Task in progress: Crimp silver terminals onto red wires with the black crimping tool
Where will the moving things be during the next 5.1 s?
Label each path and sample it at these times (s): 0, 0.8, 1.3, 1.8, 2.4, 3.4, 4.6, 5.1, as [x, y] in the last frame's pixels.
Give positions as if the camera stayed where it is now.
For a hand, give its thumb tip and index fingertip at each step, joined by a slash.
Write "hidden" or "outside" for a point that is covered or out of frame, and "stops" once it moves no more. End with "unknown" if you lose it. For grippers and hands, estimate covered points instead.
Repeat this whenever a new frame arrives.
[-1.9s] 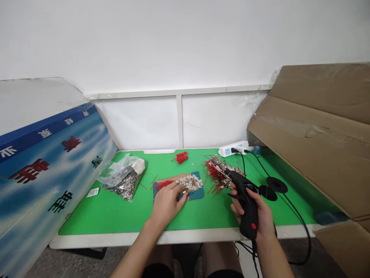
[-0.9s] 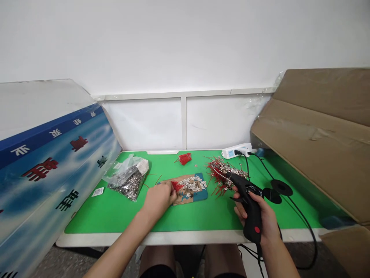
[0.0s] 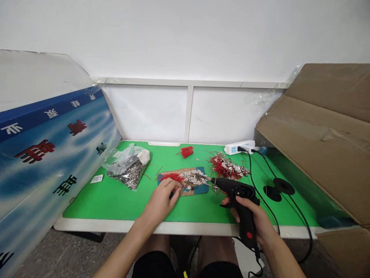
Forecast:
black gun-shaped tool: [243, 204] [241, 204] [238, 205] [235, 205] stops
right hand: [236, 195]/[225, 194] [233, 196]/[225, 200] [228, 198]/[220, 201] [225, 198]/[220, 207] [225, 198]/[218, 201] stops

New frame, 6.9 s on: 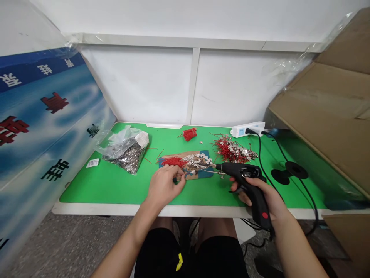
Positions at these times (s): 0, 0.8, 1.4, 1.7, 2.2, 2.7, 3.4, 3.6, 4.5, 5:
black gun-shaped tool: [251, 185] [261, 181] [268, 184] [270, 183] [273, 184] [269, 181] [270, 182] [268, 182] stops
left hand: [182, 176]/[181, 178] [183, 176]/[183, 177] [184, 175]/[184, 176] [185, 175]/[183, 176] [216, 148]/[211, 142] [202, 164]/[205, 161] [199, 160]/[198, 162] [192, 168]/[192, 169] [189, 172]/[188, 171] [189, 171]/[188, 170]
right hand: [244, 177]/[235, 181] [263, 173]/[246, 170] [268, 174]/[251, 170] [269, 173]/[253, 169] [276, 173]/[260, 169] [271, 172]/[254, 168] [271, 171]/[254, 168] [270, 172]/[253, 169] [269, 172]/[250, 169] [268, 171]/[250, 169]

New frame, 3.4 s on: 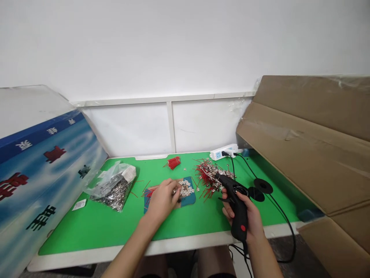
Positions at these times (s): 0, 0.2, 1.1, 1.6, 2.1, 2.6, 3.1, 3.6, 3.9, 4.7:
left hand: [179, 188]/[179, 191] [173, 197]/[174, 198] [171, 201]/[171, 201] [171, 201]/[171, 200] [172, 205]/[174, 204] [174, 199]/[175, 200] [177, 202]/[178, 200] [175, 200]/[175, 200] stops

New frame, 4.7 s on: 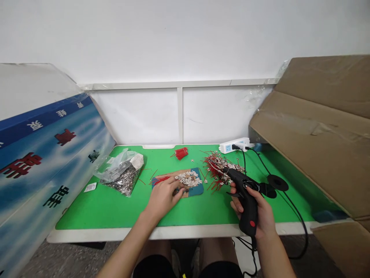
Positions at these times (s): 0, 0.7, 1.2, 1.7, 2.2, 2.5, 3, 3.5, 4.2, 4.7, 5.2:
black gun-shaped tool: [246, 198] [246, 197] [244, 198] [226, 204] [224, 205] [224, 205] [225, 204] stops
left hand: [182, 189]/[182, 189] [172, 190]/[169, 192] [168, 186]/[166, 189] [168, 193]/[170, 190] [168, 194]/[168, 196] stops
right hand: [246, 187]/[232, 185] [245, 187]/[232, 185] [243, 187]/[230, 186] [216, 196]/[208, 199] [214, 198]/[207, 203] [214, 198]/[208, 202] [214, 198]/[208, 203] [214, 196]/[209, 202] [213, 196]/[208, 201] stops

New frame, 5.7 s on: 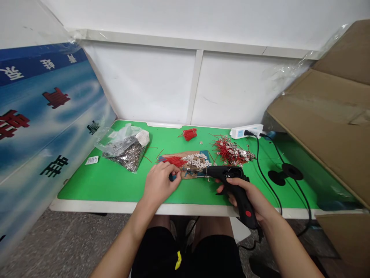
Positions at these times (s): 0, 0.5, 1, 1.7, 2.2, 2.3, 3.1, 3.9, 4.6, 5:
black gun-shaped tool: [236, 185] [247, 184] [254, 180] [260, 180] [260, 182] [260, 181] [258, 182] stops
left hand: [179, 172]/[177, 175] [178, 173]/[176, 176] [179, 172]/[178, 175] [206, 163]/[208, 164] [210, 165]/[208, 162] [211, 164]/[208, 163] [204, 167]/[203, 167] [203, 165]/[204, 165] [183, 171]/[183, 171] [184, 170]/[183, 172]
right hand: [225, 178]/[216, 182] [244, 174]/[230, 174] [254, 173]/[240, 171] [262, 171]/[248, 168] [262, 171]/[248, 167] [261, 171]/[247, 168] [260, 172]/[244, 169] [260, 173]/[244, 168] [262, 174]/[244, 171] [258, 174]/[243, 171]

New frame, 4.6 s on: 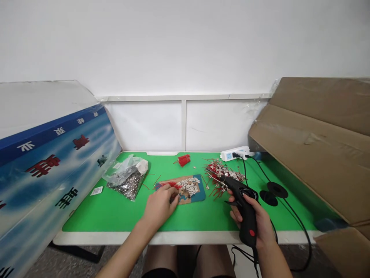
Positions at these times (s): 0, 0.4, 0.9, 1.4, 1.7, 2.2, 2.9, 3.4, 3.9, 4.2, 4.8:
black gun-shaped tool: [244, 204] [244, 204] [240, 204] [238, 205] [235, 206] [221, 208] stops
left hand: [177, 197]/[178, 197] [178, 196]/[179, 198] [166, 191]/[167, 192] [166, 194]/[166, 195] [167, 199]/[168, 201] [165, 203]/[165, 204] stops
right hand: [243, 194]/[230, 192] [242, 194]/[229, 192] [237, 195]/[226, 194] [235, 196]/[223, 195] [230, 197]/[220, 198] [211, 201]/[206, 205] stops

